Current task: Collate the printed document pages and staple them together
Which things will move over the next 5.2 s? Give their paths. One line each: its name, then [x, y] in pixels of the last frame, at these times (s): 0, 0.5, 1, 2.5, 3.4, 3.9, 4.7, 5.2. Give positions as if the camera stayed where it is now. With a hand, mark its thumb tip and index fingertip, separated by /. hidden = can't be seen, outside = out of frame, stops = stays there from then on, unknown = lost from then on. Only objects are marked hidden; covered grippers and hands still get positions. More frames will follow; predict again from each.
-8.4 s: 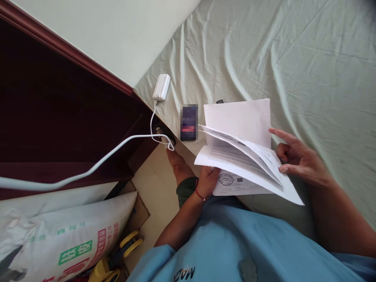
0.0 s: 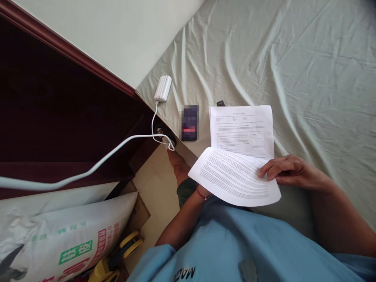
stack of printed document pages: [240, 155] [240, 154] [242, 152] [254, 148] [255, 162] [254, 171] [256, 175] [259, 169]
right hand: [271, 183]/[266, 182] [270, 180]/[266, 179] [271, 170]/[267, 169] [285, 148]/[279, 134] [268, 153]/[265, 151] [290, 125]/[278, 120] [236, 126]/[240, 131] [234, 125]/[237, 129]

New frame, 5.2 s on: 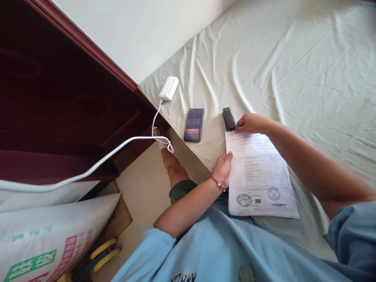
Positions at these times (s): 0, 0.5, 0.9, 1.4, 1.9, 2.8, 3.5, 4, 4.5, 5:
stack of printed document pages: [258, 174] [260, 169] [261, 169] [262, 177] [261, 168] [248, 157] [247, 160] stops
left hand: [234, 150]/[237, 155] [237, 151]/[239, 155] [237, 151]/[240, 156] [241, 155]/[241, 162] [234, 151]/[237, 155] [227, 165]/[230, 172] [229, 168]/[229, 167] stops
right hand: [237, 131]/[240, 135] [239, 122]/[232, 121] [245, 132]/[227, 130] [256, 129]/[250, 121] [285, 150]/[278, 151] [275, 142]/[274, 144] [271, 144]/[274, 146] stops

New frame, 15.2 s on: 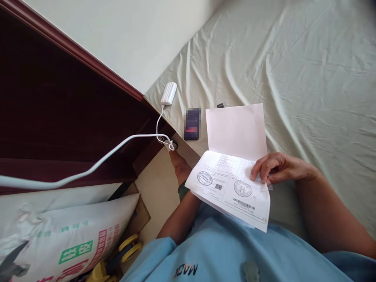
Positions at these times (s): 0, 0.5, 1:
stack of printed document pages: [235, 162] [238, 157] [237, 147]
right hand: [267, 185]/[264, 185] [265, 137]/[274, 135] [291, 129]/[281, 137]

